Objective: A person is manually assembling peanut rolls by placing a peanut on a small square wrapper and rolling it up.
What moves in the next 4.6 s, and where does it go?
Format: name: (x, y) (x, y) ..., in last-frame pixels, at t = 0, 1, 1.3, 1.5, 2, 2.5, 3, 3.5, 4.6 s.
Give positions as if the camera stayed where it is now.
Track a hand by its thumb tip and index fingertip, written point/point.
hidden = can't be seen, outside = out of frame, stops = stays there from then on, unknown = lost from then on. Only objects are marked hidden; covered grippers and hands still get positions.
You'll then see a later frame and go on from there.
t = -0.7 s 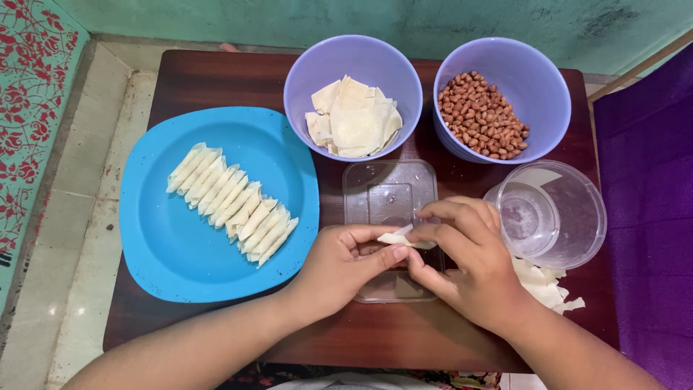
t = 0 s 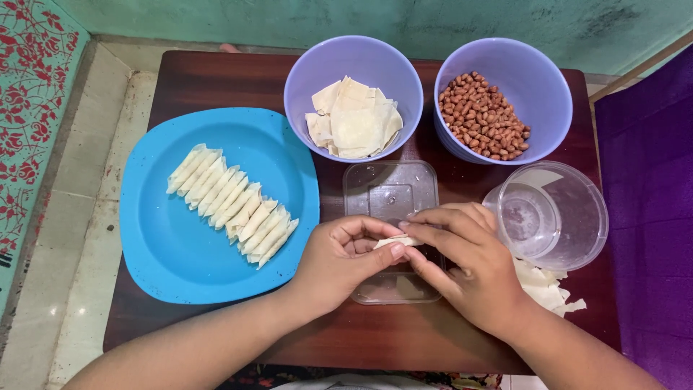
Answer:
left hand: (394, 254)/(398, 239) (394, 258)/(398, 244) (393, 260)/(397, 239) (395, 263)/(398, 238) (390, 253)/(394, 230) (389, 253)/(395, 221) (389, 252)/(397, 219) (390, 254)/(392, 202) (383, 244)/(388, 203)
right hand: (406, 257)/(406, 228) (407, 257)/(408, 242) (403, 257)/(412, 209) (409, 256)/(408, 222) (408, 251)/(411, 238) (406, 255)/(409, 239) (413, 256)/(411, 247) (404, 260)/(400, 242) (411, 265)/(403, 250)

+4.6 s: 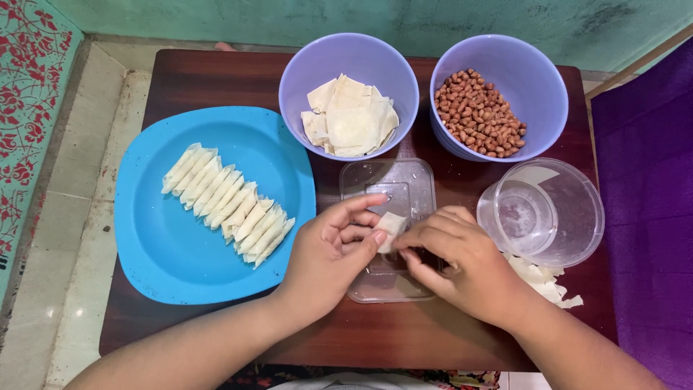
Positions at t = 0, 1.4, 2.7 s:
left hand: (380, 244)/(384, 202) (382, 271)/(380, 247) (383, 265)/(381, 252)
right hand: (408, 264)/(399, 249) (400, 264)/(399, 251) (404, 279)/(397, 250)

